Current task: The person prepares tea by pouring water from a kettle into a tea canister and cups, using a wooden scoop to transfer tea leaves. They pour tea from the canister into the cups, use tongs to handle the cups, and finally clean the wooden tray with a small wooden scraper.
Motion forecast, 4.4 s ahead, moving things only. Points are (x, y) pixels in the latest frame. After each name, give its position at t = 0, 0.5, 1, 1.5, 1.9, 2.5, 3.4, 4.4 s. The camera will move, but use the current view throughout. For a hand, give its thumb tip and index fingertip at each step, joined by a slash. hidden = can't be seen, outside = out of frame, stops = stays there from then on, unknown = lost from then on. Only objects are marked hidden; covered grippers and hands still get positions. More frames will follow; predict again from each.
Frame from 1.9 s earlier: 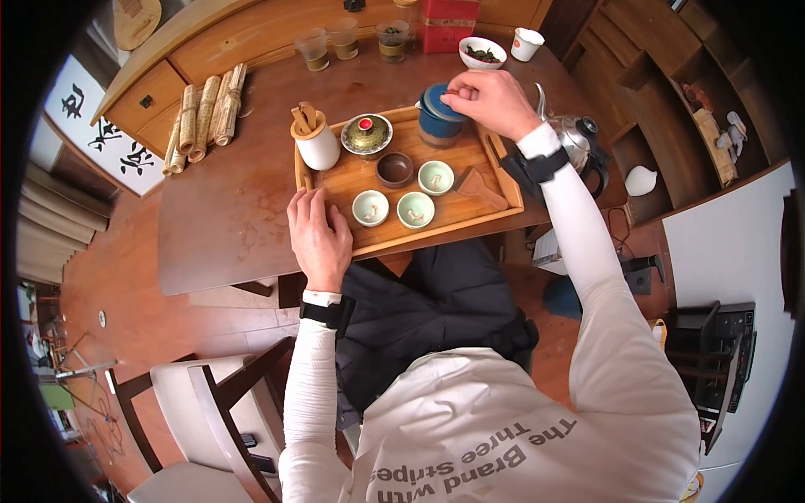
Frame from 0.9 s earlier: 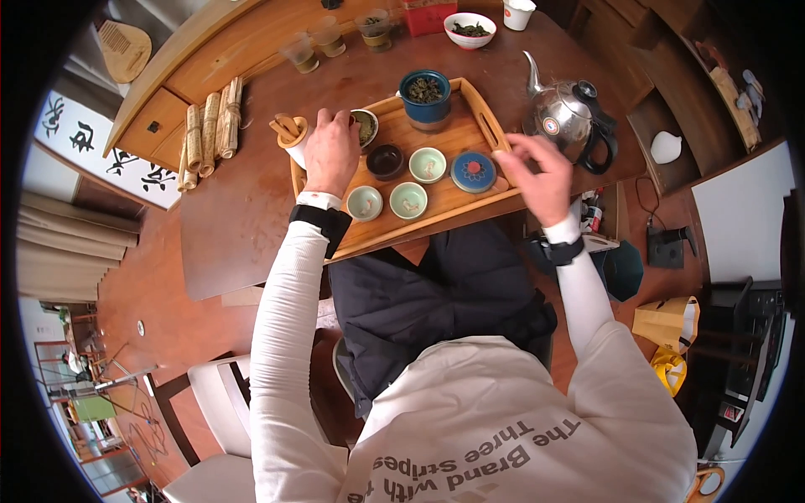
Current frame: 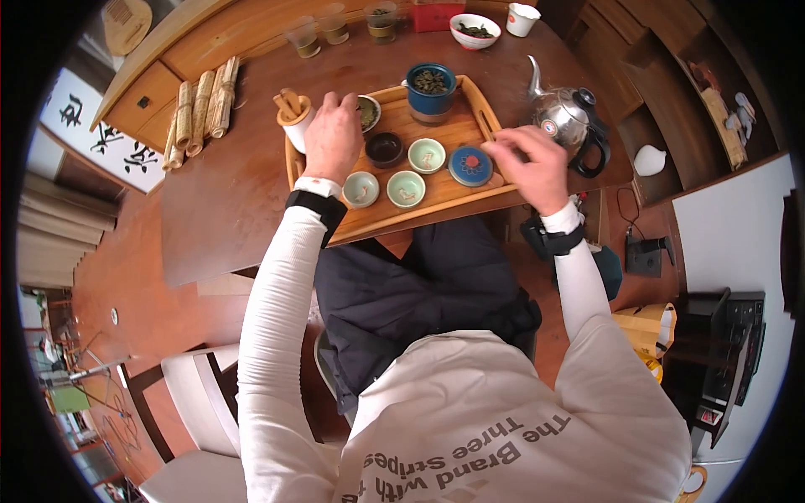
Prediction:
green patterned gaiwan lid with red knob: (362, 112) (361, 111) (364, 108) (372, 86) (428, 63) hidden hidden hidden
patterned gaiwan bowl: (369, 118) (367, 116) (363, 112) (362, 95) (409, 73) (416, 82) hidden hidden
left hand: (357, 113)/(353, 103) (372, 122)/(347, 98) (380, 123)/(350, 100) (393, 100)/(362, 78) (419, 78)/(438, 47) (426, 73)/(456, 65) (434, 71)/(470, 73) (445, 76)/(458, 74)
right hand: (494, 149)/(502, 135) (620, 166)/(625, 160) (640, 148)/(631, 150) (625, 144)/(620, 150) (622, 143)/(619, 151) (536, 145)/(540, 164) (520, 147)/(524, 162) (517, 147)/(523, 161)

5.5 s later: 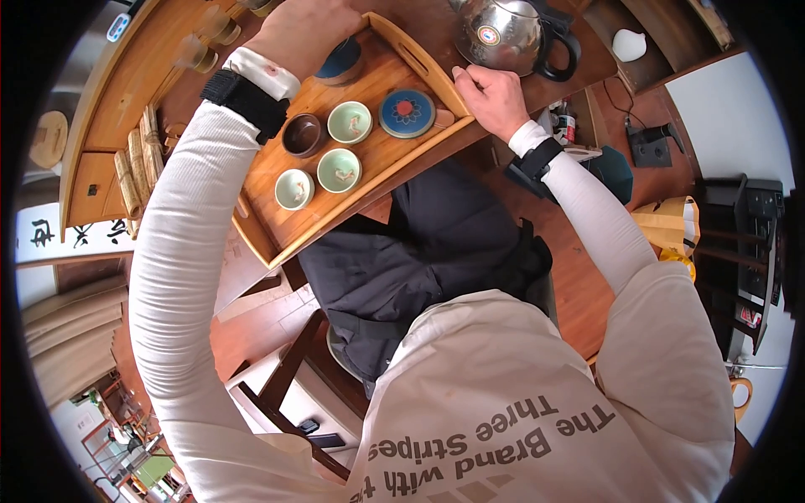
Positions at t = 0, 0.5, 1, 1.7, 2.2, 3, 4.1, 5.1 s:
blue ceramic lid with red knob: (406, 113) (406, 113) (406, 113) (406, 113) (406, 113) (402, 112) (324, 34) (324, 37)
green patterned gaiwan lid with red knob: hidden hidden hidden (254, 16) (261, 98) (263, 108) (263, 108) (237, 97)
patterned gaiwan bowl: hidden hidden hidden (255, 29) (266, 104) (269, 113) stops
left hand: (333, 30)/(335, 25) (333, 31)/(337, 25) (331, 32)/(334, 27) (273, 35)/outside (285, 99)/(247, 99) (266, 159)/(230, 144) (246, 216)/(231, 197) (247, 217)/(234, 201)
right hand: (454, 73)/(468, 87) (453, 73)/(469, 86) (454, 73)/(469, 87) (455, 72)/(470, 87) (454, 72)/(470, 87) (403, 122)/(402, 107) (305, 36)/(315, 23) (232, 90)/(237, 76)

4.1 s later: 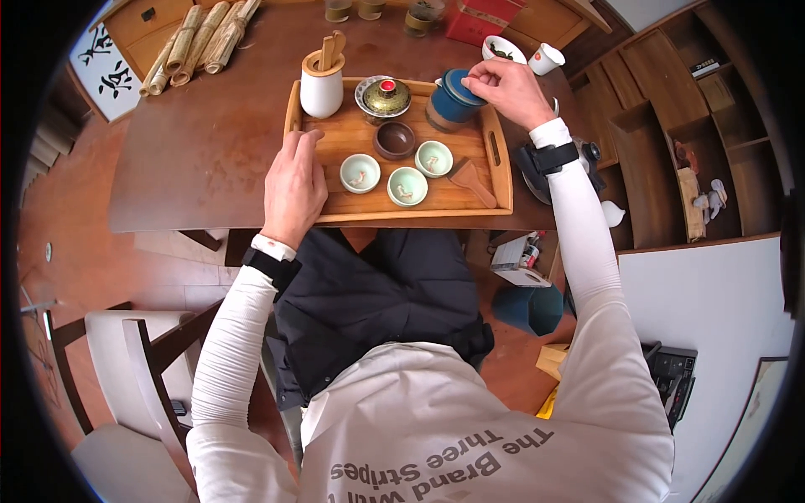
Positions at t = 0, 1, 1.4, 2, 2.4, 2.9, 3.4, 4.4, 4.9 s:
green patterned gaiwan lid with red knob: (386, 94) (390, 70) (398, 81) (390, 81) (378, 92) (387, 92) (399, 93) (336, 137) (326, 135)
steel gooseneck kettle: (543, 170) (543, 170) (543, 170) (543, 170) (543, 170) (543, 170) (553, 167) (533, 89) (515, 87)
right hand: (467, 81)/(475, 78) (397, 62)/(401, 56) (405, 72)/(406, 67) (401, 74)/(404, 66) (380, 88)/(386, 77) (556, 98)/(569, 83) (595, 189)/(583, 198) (591, 51)/(585, 68) (524, 31)/(536, 44)

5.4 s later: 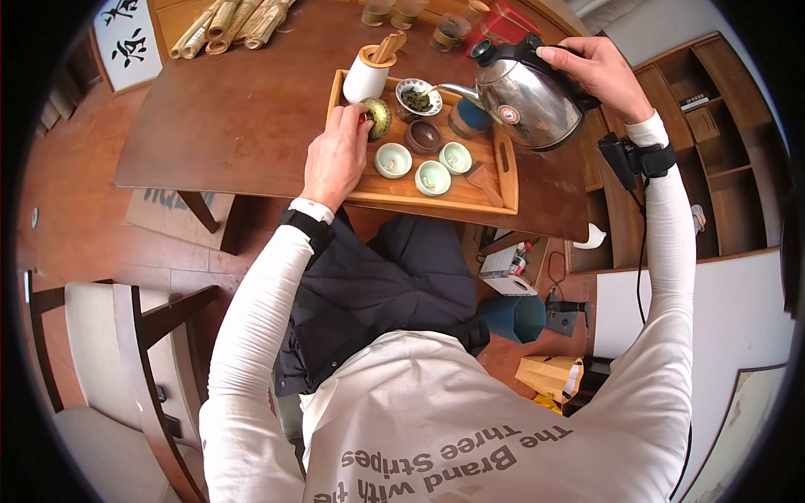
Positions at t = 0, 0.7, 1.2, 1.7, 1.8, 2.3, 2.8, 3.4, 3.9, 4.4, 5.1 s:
blue ceramic lid with red knob: (483, 100) (483, 100) (483, 100) (483, 100) (483, 100) (483, 100) (483, 100) (483, 100) (483, 100) (483, 100) (512, 103)
green patterned gaiwan lid with red knob: hidden hidden (375, 119) (375, 119) (375, 120) (374, 118) (429, 100) (430, 98) (432, 98) (438, 98) (431, 98)
steel gooseneck kettle: (530, 97) (533, 100) (531, 97) (523, 87) (523, 87) (539, 103) (582, 142) (570, 188) (566, 188) (576, 189) (576, 189)
right hand: (540, 54)/(549, 66) (541, 56)/(549, 65) (539, 55)/(546, 62) (527, 48)/(536, 51) (526, 47)/(536, 51) (588, 76)/(583, 92) (640, 166)/(621, 172) (607, 210)/(592, 215) (610, 223)/(596, 216) (526, 112)/(536, 98) (528, 104)/(534, 99)

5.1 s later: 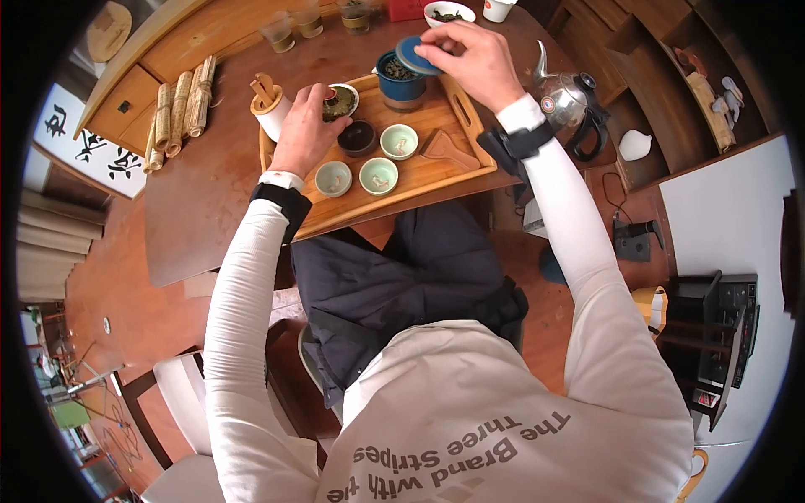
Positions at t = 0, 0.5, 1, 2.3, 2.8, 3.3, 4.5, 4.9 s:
blue ceramic lid with red knob: (419, 55) (456, 162) stops
green patterned gaiwan lid with red knob: (336, 102) (334, 101) (336, 100) (387, 49) (397, 41) (404, 41) stops
patterned gaiwan bowl: (342, 104) (339, 104) (339, 103) (381, 55) (389, 53) (391, 57) stops
left hand: (345, 117)/(327, 91) (349, 119)/(325, 93) (350, 119)/(326, 95) (378, 65)/(394, 36) (378, 60)/(411, 37) (387, 50)/(413, 41) (386, 52)/(417, 44) unknown
right hand: (421, 51)/(429, 40) (456, 158)/(463, 151) (461, 111)/(466, 106) (443, 101)/(448, 105) stops

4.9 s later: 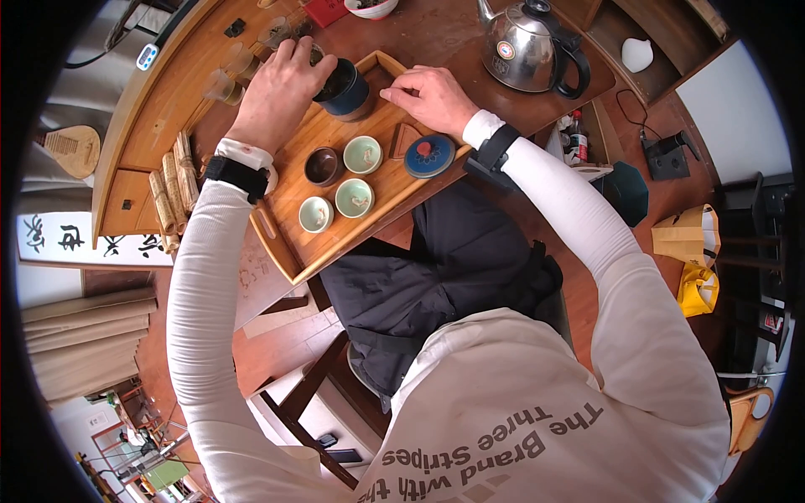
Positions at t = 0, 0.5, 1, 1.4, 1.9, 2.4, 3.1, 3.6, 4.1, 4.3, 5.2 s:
blue ceramic lid with red knob: (429, 155) (429, 155) (429, 155) (429, 155) (429, 155) (429, 155) (427, 153) (385, 98) (331, 78) stops
green patterned gaiwan lid with red knob: (317, 59) (317, 58) (319, 57) (301, 65) (278, 75) (280, 133) (286, 143) stops
patterned gaiwan bowl: (319, 69) (320, 68) (321, 68) (305, 71) (285, 76) (286, 133) (291, 142) stops
right hand: (385, 95)/(393, 92) (385, 95)/(392, 92) (387, 95)/(393, 93) (386, 95)/(392, 93) (386, 94)/(393, 93) (384, 95)/(397, 94) (412, 149)/(423, 135) (373, 102)/(390, 85) (317, 80)/(329, 64) (317, 81)/(329, 66) (364, 48)/(387, 67)

